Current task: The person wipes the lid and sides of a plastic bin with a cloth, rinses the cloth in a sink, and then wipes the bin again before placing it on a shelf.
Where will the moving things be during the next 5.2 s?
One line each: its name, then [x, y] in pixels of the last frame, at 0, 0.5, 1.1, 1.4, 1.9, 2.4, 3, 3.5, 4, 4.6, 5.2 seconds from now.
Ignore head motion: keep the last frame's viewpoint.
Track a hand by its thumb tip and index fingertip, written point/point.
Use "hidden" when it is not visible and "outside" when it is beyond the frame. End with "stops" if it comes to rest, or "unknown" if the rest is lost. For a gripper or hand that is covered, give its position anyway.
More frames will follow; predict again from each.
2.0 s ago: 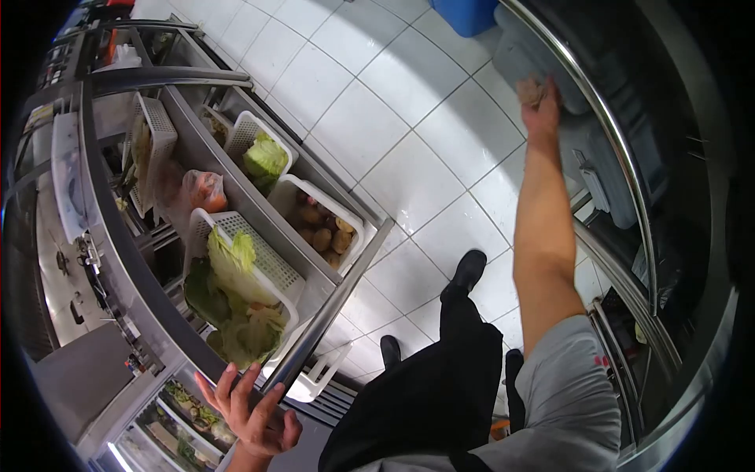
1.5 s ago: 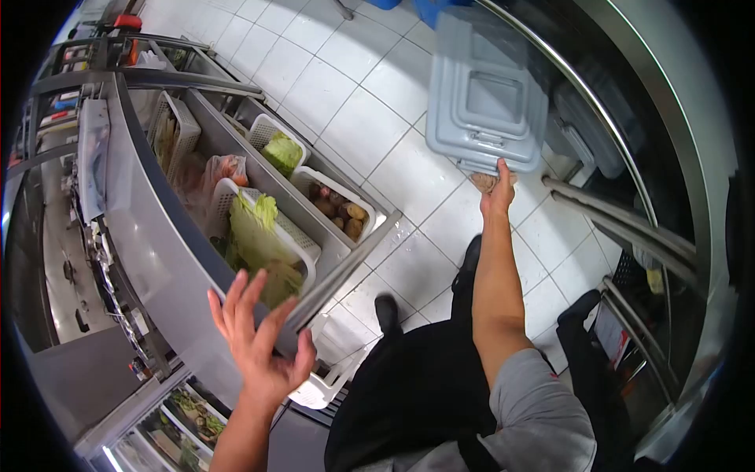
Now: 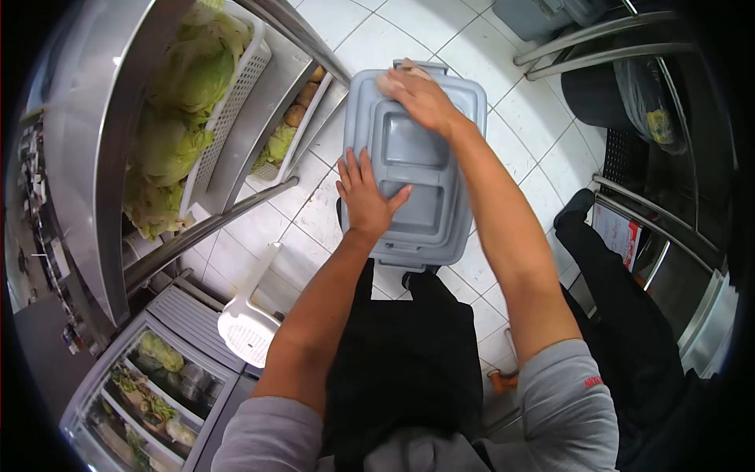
gray lidded plastic bin: [414, 168] [425, 173] [425, 172] [422, 169] [420, 174] [421, 176] [425, 180] [425, 179] [424, 176] stops
beige cloth: [395, 80] [382, 89] [449, 96] [454, 79] [455, 96] [467, 96] [408, 147] [431, 150] [485, 128] [482, 129] [475, 200]
left hand: [407, 187]/[364, 152] [412, 202]/[383, 155] [409, 203]/[383, 156] [406, 204]/[383, 156] [407, 203]/[382, 156] [409, 203]/[382, 157] [409, 203]/[382, 158] [411, 201]/[381, 156] [411, 198]/[378, 154] [410, 200]/[381, 155] [413, 201]/[385, 156]
right hand: [393, 85]/[389, 72] [383, 92]/[382, 88] [462, 102]/[458, 92] [450, 77]/[455, 77] [473, 111]/[471, 110] [480, 111]/[486, 110] [423, 170]/[416, 163] [459, 157]/[453, 149] [518, 129]/[513, 122] [497, 138]/[492, 126] [478, 206]/[486, 190]

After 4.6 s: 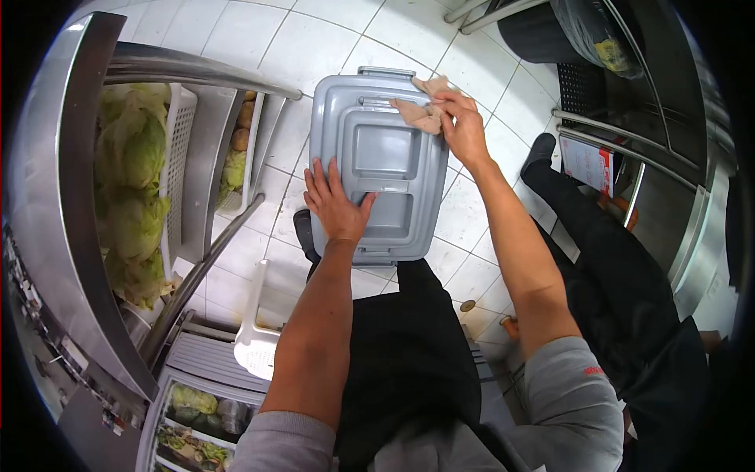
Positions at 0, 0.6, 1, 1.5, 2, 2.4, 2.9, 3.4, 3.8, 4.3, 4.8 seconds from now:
gray lidded plastic bin: [380, 168] [383, 166] [387, 167] [382, 170] [376, 173] [369, 173] [361, 183] [363, 176] [349, 184] [357, 183] [368, 176]
beige cloth: [425, 106] [436, 175] [441, 210] [436, 118] [391, 126] [363, 107] [320, 105] [321, 189] [316, 130] [329, 147] [317, 229]
left hand: [372, 195]/[331, 162] [375, 195]/[335, 161] [378, 192]/[336, 160] [376, 193]/[333, 162] [372, 194]/[328, 163] [372, 195]/[327, 162] [319, 271]/[296, 255] [366, 243]/[317, 247] [356, 244]/[323, 241] [361, 240]/[330, 238] [367, 246]/[350, 236]
right hand: [441, 112]/[434, 101] [440, 181]/[443, 163] [427, 236]/[430, 224] [431, 137]/[434, 131] [394, 171]/[380, 161] [376, 112]/[362, 97] [319, 147]/[303, 119] [343, 221]/[327, 202] [328, 151]/[320, 129] [333, 180]/[331, 164] [341, 249]/[335, 241]

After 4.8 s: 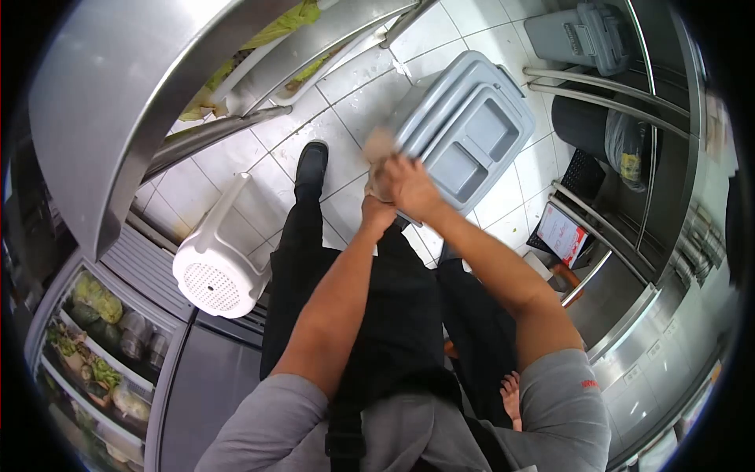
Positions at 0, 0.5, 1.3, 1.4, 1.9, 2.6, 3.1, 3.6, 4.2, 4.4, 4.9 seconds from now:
gray lidded plastic bin: [454, 139] [471, 144] [474, 143] [477, 146] [470, 140] [474, 137] [494, 119] [494, 126] [488, 128] [482, 135] [461, 136]
beige cloth: [381, 157] [481, 126] [481, 170] [483, 162] [479, 157] [501, 108] [511, 90] [503, 122] [489, 196] [506, 139] [486, 197]
left hand: [405, 198]/[384, 184] [431, 152]/[399, 124] [433, 156]/[395, 130] [435, 156]/[397, 130] [480, 111]/[492, 83] [450, 108]/[465, 79] [484, 104]/[476, 69] [485, 102]/[474, 66] [482, 100]/[472, 66] [482, 98]/[472, 65] [476, 85]/[454, 54]
right hand: [395, 186]/[390, 177] [494, 128]/[494, 125] [477, 180]/[472, 172] [480, 172]/[477, 163] [473, 180]/[471, 178] [506, 110]/[511, 101] [518, 86]/[515, 79] [495, 153]/[499, 142] [486, 201]/[494, 195] [500, 140]/[505, 134] [473, 201]/[479, 194]

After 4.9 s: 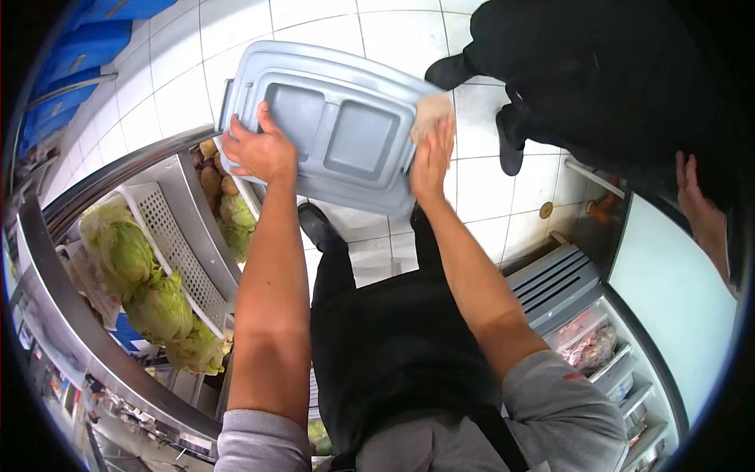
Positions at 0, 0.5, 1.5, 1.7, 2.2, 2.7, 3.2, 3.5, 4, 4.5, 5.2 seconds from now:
gray lidded plastic bin: [330, 127] [329, 102] [319, 94] [326, 101] [342, 117] [351, 130] [351, 131] [356, 132] [341, 127] [330, 122] [312, 115]
beige cloth: [432, 114] [420, 145] [414, 75] [427, 60] [398, 148] [388, 213] [406, 172] [406, 191] [416, 165] [375, 146] [425, 101]
right hand: [423, 138]/[425, 119] [422, 159]/[417, 142] [406, 102]/[406, 93] [429, 71]/[431, 68] [383, 164]/[391, 151] [374, 223]/[379, 208] [390, 212]/[388, 206] [399, 187]/[402, 174] [404, 170]/[419, 140] [388, 134]/[377, 132] [421, 103]/[419, 86]

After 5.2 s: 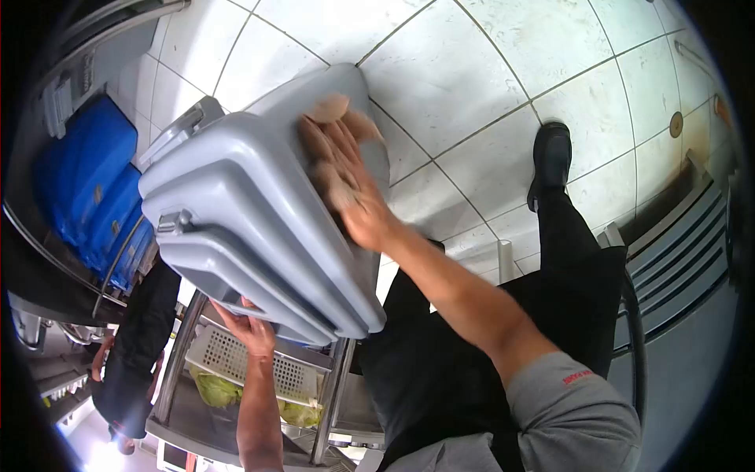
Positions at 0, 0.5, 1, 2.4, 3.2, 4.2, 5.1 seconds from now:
gray lidded plastic bin: [269, 206] [269, 209] [271, 207] [285, 212] [269, 199] [287, 204] [302, 188]
beige cloth: [340, 142] [306, 120] [356, 101] [397, 125] [224, 85] [410, 85] [397, 137]
left hand: [248, 304]/[210, 294] [244, 297]/[209, 289] [246, 300]/[209, 291] [256, 305]/[205, 300] [263, 291]/[204, 280] [201, 261]/[167, 243] [214, 277]/[200, 263]
right hand: [322, 171]/[315, 114] [311, 159]/[301, 112] [330, 116]/[317, 96] [375, 134]/[369, 121] [214, 103]/[222, 90] [398, 90]/[389, 64] [390, 181]/[385, 154]

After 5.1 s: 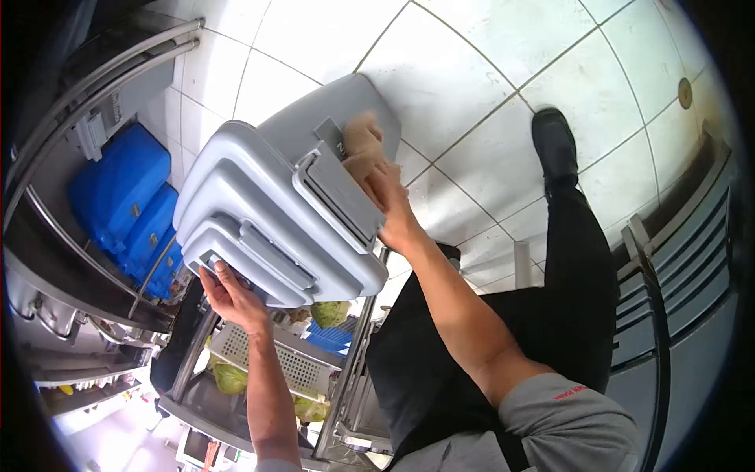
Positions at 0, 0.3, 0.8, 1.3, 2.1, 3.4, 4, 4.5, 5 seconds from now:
gray lidded plastic bin: [289, 195] [286, 193] [283, 189] [276, 191] [274, 200] [275, 182] [264, 180] [251, 180] [257, 186]
beige cloth: [365, 144] [291, 113] [377, 80] [343, 54] [323, 227] [297, 108] [316, 115] [313, 120] [319, 80]
left hand: [216, 265]/[209, 255] [212, 265]/[202, 256] [209, 264]/[204, 255] [210, 258]/[205, 252] [215, 262]/[205, 260] [196, 260]/[199, 250] [190, 253]/[195, 245] [192, 251]/[206, 247] [201, 259]/[176, 241]
right hand: [361, 183]/[356, 160] [319, 150]/[299, 142] [376, 92]/[374, 88] [351, 59]/[336, 57] [347, 205]/[347, 190] [316, 137]/[298, 120] [332, 140]/[315, 129] [314, 150]/[303, 131] [334, 79]/[328, 84]

